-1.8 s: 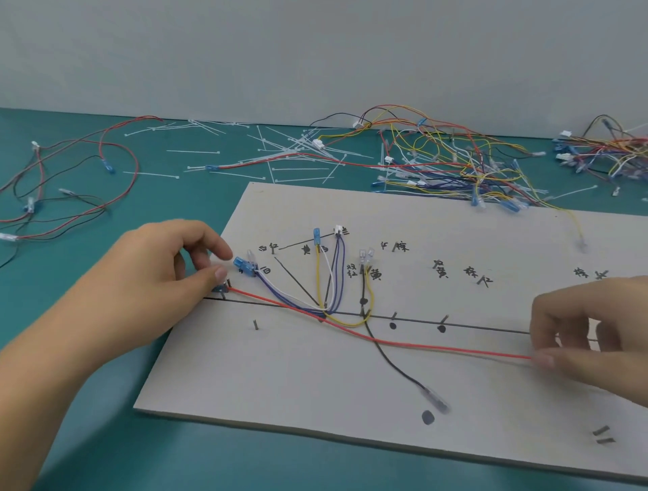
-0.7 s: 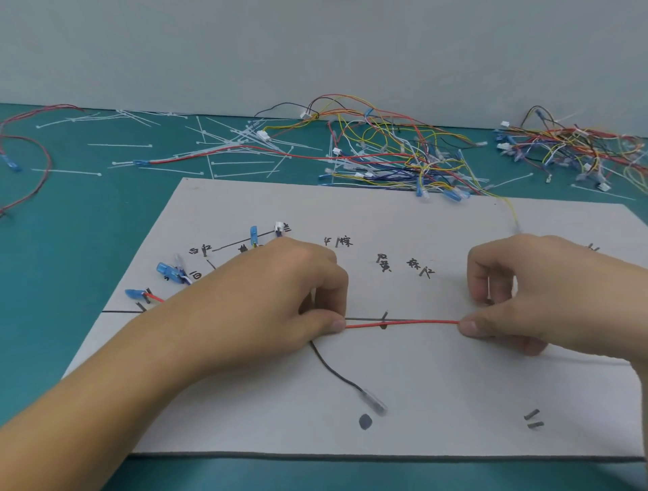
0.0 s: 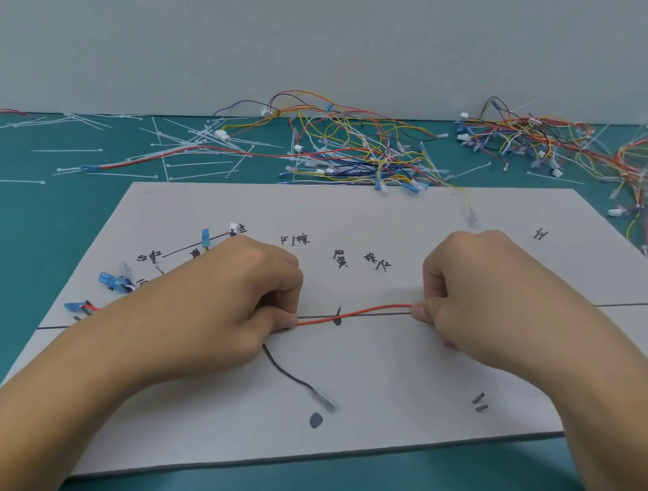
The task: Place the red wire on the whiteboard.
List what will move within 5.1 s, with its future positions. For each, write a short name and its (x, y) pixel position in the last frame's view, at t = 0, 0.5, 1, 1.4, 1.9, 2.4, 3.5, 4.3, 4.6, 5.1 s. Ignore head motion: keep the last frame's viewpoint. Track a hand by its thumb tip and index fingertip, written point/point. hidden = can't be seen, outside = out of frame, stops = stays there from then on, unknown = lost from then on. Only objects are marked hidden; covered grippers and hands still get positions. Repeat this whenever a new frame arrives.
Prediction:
long red wire with blue and red terminals: (362, 311) (281, 316) (234, 322) (270, 323) (332, 317) (331, 319) (284, 310) (286, 301) (301, 312) (303, 302)
left hand: (289, 316)/(275, 327) (201, 321)/(191, 318) (171, 325)/(156, 315) (268, 325)/(271, 324) (328, 311)/(322, 314) (317, 317)/(325, 322) (267, 315)/(276, 314) (270, 303)/(290, 303) (295, 308)/(299, 314) (290, 306)/(298, 310)

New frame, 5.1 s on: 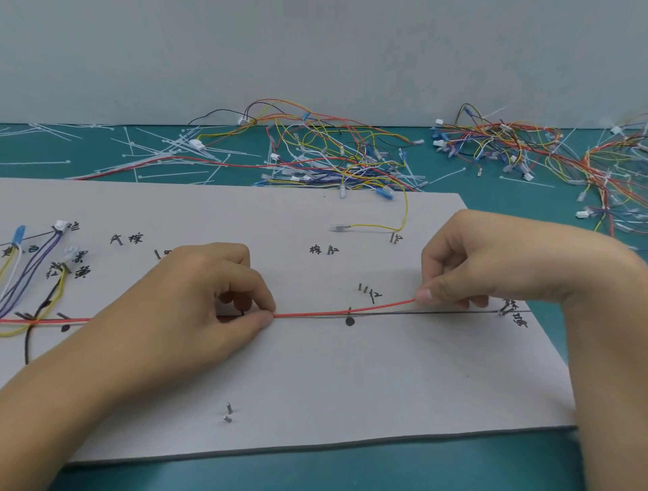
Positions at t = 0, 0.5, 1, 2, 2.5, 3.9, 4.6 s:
long red wire with blue and red terminals: (277, 316) (276, 317) (277, 317) (277, 317) (276, 318) (264, 332) (264, 332)
yellow wire with clear terminal: (406, 216) (406, 216) (406, 216) (406, 216) (383, 183) (396, 195) (396, 195)
left hand: (263, 321)/(270, 325) (263, 321)/(272, 320) (262, 321)/(271, 320) (263, 318)/(270, 321) (263, 315)/(271, 318) (161, 287)/(161, 236) (199, 288)/(222, 272)
right hand: (415, 299)/(436, 301) (438, 261)/(440, 261) (397, 227)/(392, 223) (393, 220)/(387, 223) (407, 181)/(404, 172) (239, 307)/(242, 315) (330, 305)/(325, 314)

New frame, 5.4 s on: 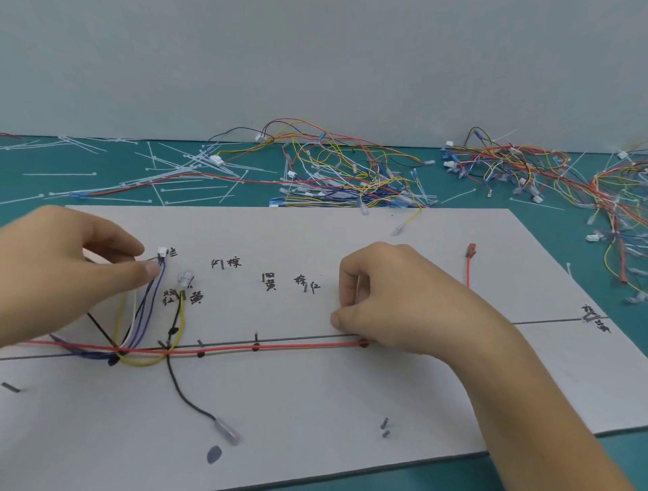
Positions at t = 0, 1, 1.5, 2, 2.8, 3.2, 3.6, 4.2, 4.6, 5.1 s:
left hand: (121, 273)/(112, 252) (174, 299)/(183, 285) (165, 289)/(163, 304) (229, 276)/(225, 292) (111, 265)/(84, 273) (82, 272)/(84, 275) (130, 264)/(121, 266) (216, 280)/(225, 266) (229, 293)/(241, 266) (237, 300)/(242, 268)
right hand: (345, 311)/(352, 306) (364, 304)/(350, 308) (369, 302)/(346, 309) (397, 284)/(393, 286) (316, 326)/(325, 332) (324, 331)/(332, 332) (351, 331)/(353, 328) stops

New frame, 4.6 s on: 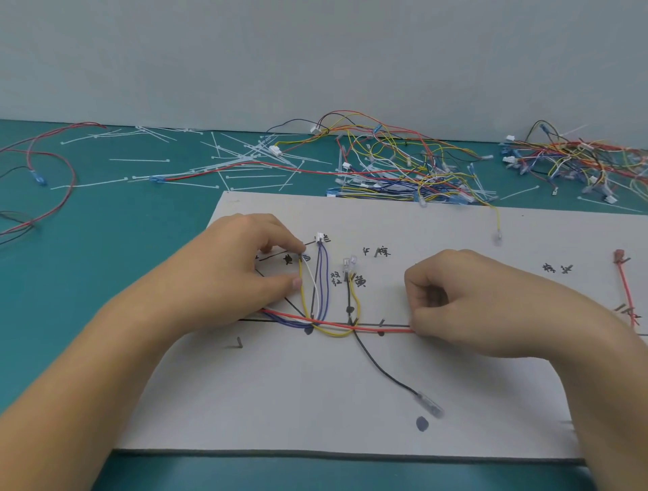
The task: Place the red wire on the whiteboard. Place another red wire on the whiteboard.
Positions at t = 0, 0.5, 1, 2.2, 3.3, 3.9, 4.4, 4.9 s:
red and black branched wire with blue connector: (14, 228) (14, 228) (14, 228) (14, 228) hidden hidden hidden (332, 184)
red and black wire with blue and white connectors: (67, 162) (67, 162) (67, 162) (67, 162) (67, 162) (67, 162) (97, 183) (144, 214)
left hand: (299, 273)/(309, 250) (306, 281)/(309, 252) (305, 284)/(313, 241) (311, 292)/(310, 244) unknown
right hand: (418, 314)/(417, 318) (416, 315)/(418, 319) (413, 314)/(417, 318) (393, 312)/(417, 318) unknown

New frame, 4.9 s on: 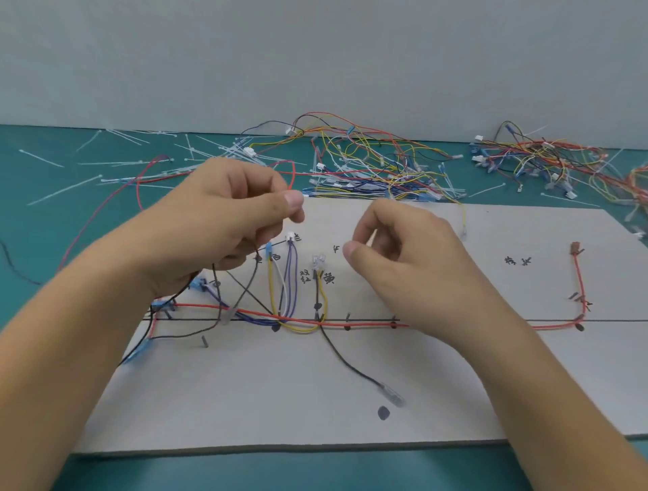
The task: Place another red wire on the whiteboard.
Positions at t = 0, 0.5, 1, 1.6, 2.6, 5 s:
red and black branched wire with blue connector: (292, 182) (324, 235) (408, 185) (437, 201) (474, 162) (414, 261)
red and black wire with blue and white connectors: (96, 215) (77, 243) (70, 228) stops
left hand: (298, 199)/(293, 226) (335, 259)/(322, 271) (253, 242)/(256, 232) (245, 260)/(229, 250) (224, 195)/(225, 194) (182, 225)/(170, 219)
right hand: (347, 243)/(360, 250) (328, 270)/(305, 226) (497, 147)/(489, 197) (555, 186)/(525, 167) (420, 186)/(447, 168) (416, 160)/(430, 209)

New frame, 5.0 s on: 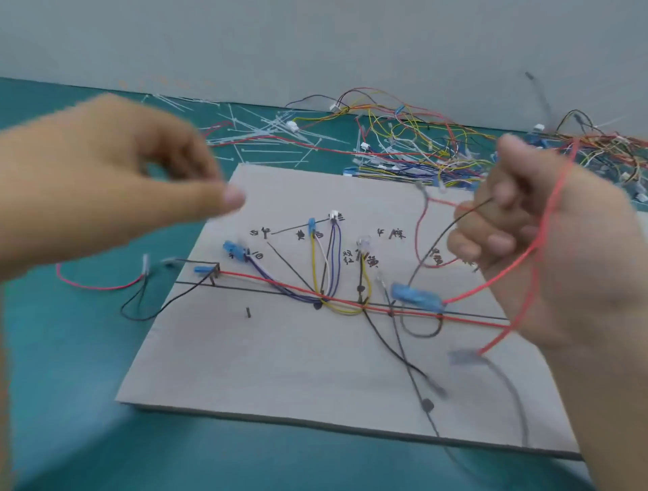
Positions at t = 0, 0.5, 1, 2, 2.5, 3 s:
red and black branched wire with blue connector: (532, 243) (503, 216) (480, 194) (495, 194) (477, 207) (455, 134)
red and black wire with blue and white connectors: (86, 286) (109, 216) (141, 115) stops

